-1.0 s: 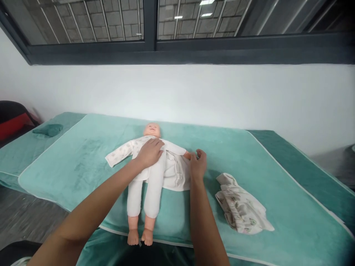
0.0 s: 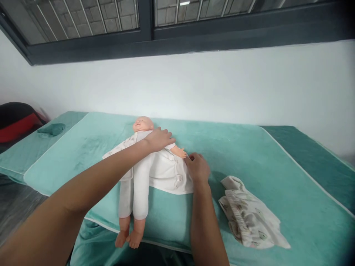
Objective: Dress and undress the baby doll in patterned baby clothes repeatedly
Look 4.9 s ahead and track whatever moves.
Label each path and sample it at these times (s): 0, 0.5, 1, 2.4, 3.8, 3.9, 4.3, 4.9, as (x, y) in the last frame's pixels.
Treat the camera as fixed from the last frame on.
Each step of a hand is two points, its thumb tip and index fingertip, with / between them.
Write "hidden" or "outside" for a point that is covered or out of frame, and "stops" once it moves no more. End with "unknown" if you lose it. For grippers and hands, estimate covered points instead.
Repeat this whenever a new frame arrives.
baby doll: (140, 163) (140, 162) (143, 166) (146, 154) stops
patterned baby shirt: (152, 163) (152, 162) (152, 158) (143, 156) (147, 143) stops
left hand: (162, 141)/(169, 144) (166, 146)/(169, 142) (165, 138)/(169, 139) (99, 151)/(103, 144) (130, 145)/(131, 143) (129, 145)/(130, 143) (126, 149)/(126, 148) (129, 166)/(127, 157)
right hand: (186, 155)/(189, 159) (193, 151)/(192, 154) (168, 166)/(167, 150) (168, 154)/(167, 156) (163, 152)/(166, 147) (165, 153)/(168, 149) (169, 160)/(172, 156) (165, 170)/(166, 162)

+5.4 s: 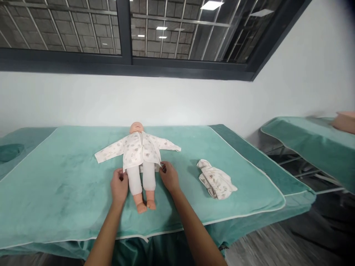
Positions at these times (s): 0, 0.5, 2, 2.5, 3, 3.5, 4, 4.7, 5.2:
patterned baby pants: (216, 181) (216, 181) (113, 179) (103, 169) (146, 196) (118, 187) (130, 188) (128, 184) (139, 190)
left hand: (126, 172)/(124, 169) (126, 178)/(126, 174) (102, 149)/(102, 146) (51, 149)/(49, 148) (123, 146)/(115, 119) (85, 127)/(87, 130) (116, 157)/(110, 147) (119, 152)/(124, 140) (134, 183)/(138, 163)
right hand: (162, 168)/(160, 164) (187, 189)/(184, 181) (113, 172)/(111, 160) (137, 133)/(131, 129) (82, 115)/(83, 98) (124, 186)/(127, 176) (110, 161)/(120, 154) (120, 157)/(124, 159) (141, 146)/(132, 150)

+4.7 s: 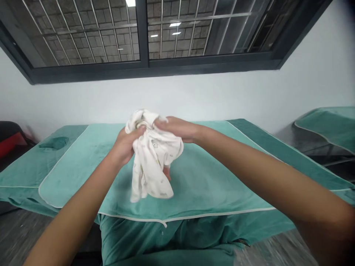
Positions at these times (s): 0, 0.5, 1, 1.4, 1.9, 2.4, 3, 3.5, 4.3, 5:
patterned baby pants: (154, 154) (160, 163) (161, 191) (162, 189) (168, 178) (166, 167) (164, 163) (160, 161) stops
left hand: (149, 128)/(150, 124) (157, 154)/(159, 144) (164, 171)/(165, 170) (167, 170)/(168, 168) (172, 171)/(174, 163) (161, 150)/(164, 148) (161, 146)/(159, 144) (159, 143)/(157, 146) (152, 140)/(153, 146) (155, 145)/(156, 146)
right hand: (151, 129)/(151, 135) (162, 128)/(154, 133) (169, 173)/(168, 170) (170, 169)/(167, 167) unknown

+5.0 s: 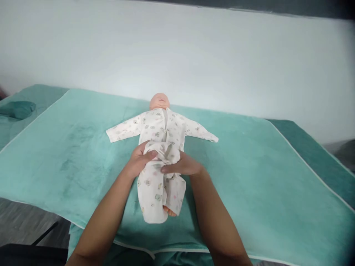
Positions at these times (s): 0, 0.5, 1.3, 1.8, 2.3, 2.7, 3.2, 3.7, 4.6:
patterned baby pants: (160, 181) (160, 178) (164, 206) (161, 205) (161, 202) (162, 196) (161, 181) (159, 180) (163, 188)
left hand: (157, 151)/(159, 149) (157, 152)/(156, 147) (153, 219)/(153, 203) (142, 214)/(143, 212) (137, 196)/(139, 192) (138, 169)/(137, 173) (144, 145)/(137, 155) (136, 142)/(137, 153) (143, 149)/(144, 150)
right hand: (160, 170)/(154, 158) (161, 175)/(153, 161) (158, 184)/(161, 182) unknown

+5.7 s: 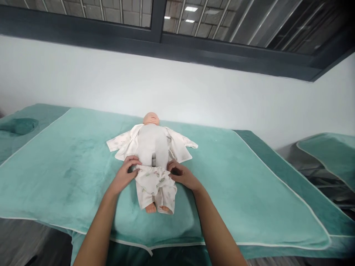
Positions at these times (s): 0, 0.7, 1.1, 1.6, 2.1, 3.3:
patterned baby pants: (156, 187) (154, 170) (154, 169) (153, 169) (149, 170) (151, 168)
left hand: (139, 169)/(141, 166) (137, 140)/(135, 141) (140, 139)/(137, 144) (141, 141)/(142, 144) (140, 140)/(140, 140) (138, 131)/(135, 133)
right hand: (169, 176)/(170, 173) (167, 139)/(169, 141) (166, 143)/(166, 147) (164, 151)/(165, 150) (164, 143)/(167, 140) (163, 134)/(164, 138)

